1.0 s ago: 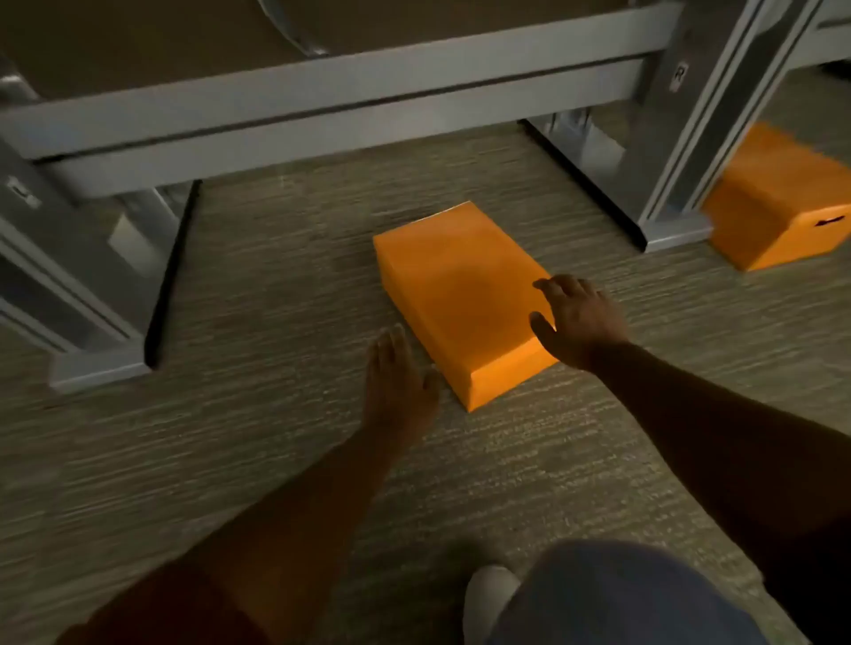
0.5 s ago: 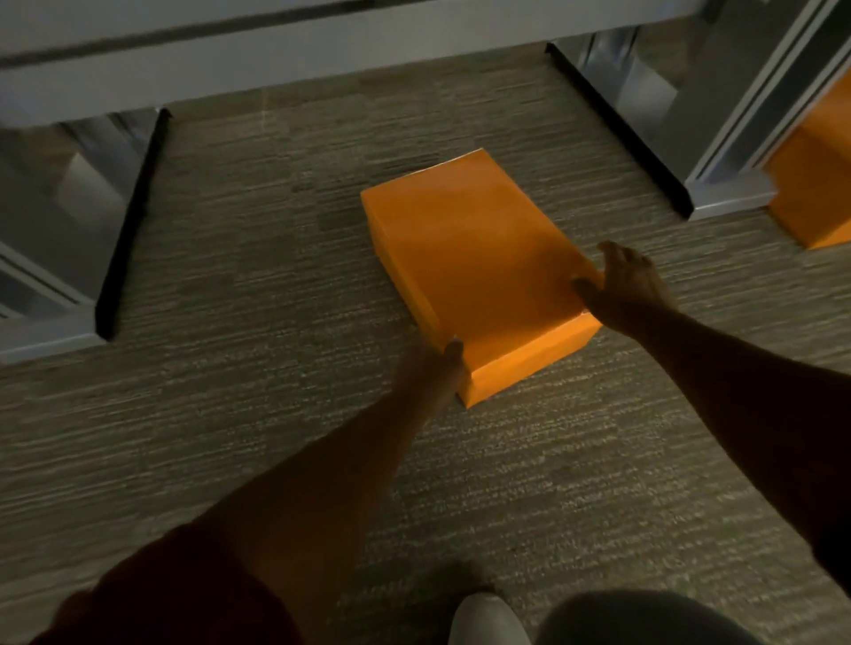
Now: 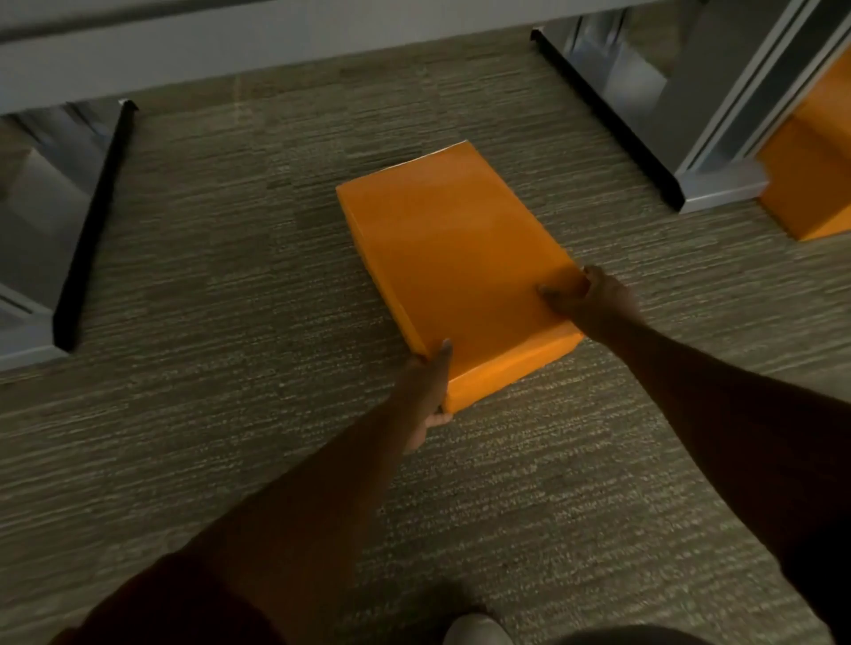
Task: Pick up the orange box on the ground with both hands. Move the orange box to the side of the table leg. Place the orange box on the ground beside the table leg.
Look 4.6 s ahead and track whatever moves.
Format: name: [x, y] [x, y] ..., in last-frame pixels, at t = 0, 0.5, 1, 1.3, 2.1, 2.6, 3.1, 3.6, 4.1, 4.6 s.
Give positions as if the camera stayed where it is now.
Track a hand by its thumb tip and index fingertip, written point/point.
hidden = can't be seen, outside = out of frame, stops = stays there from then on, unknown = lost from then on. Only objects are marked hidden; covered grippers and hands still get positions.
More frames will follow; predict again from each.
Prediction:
orange box: [460, 273] [401, 283] [212, 261] [136, 311] [108, 378] [51, 400] [55, 420] [113, 382] [95, 358] [81, 355]
left hand: [447, 338]/[428, 355] [366, 362]/[366, 361] [175, 368]/[186, 362] [78, 425]/[91, 415] [43, 494]/[61, 483] outside outside [62, 485]/[30, 505] [9, 452]/[29, 459] outside/[8, 456]
right hand: [539, 290]/[578, 279] [471, 288]/[509, 275] [305, 272]/[330, 255] [242, 329]/[264, 313] [207, 390]/[239, 376] [99, 467]/[144, 398] outside/[94, 377] [217, 372]/[284, 356] [205, 374]/[226, 367] [172, 391]/[193, 389]

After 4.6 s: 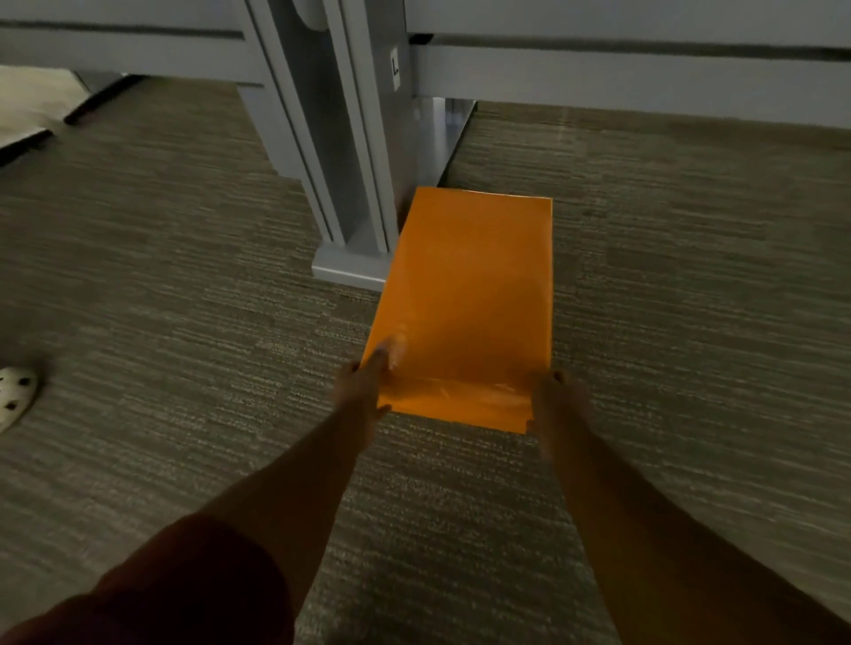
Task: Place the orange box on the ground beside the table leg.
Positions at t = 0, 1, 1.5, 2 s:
orange box: [469, 306] [457, 280] [457, 277] [454, 291]
left hand: [390, 345]/[387, 361] [386, 308]/[367, 305] [386, 309]/[368, 303] [378, 327]/[365, 320]
right hand: [531, 372]/[533, 375] [496, 332]/[523, 309] [497, 335]/[524, 306] [496, 351]/[522, 321]

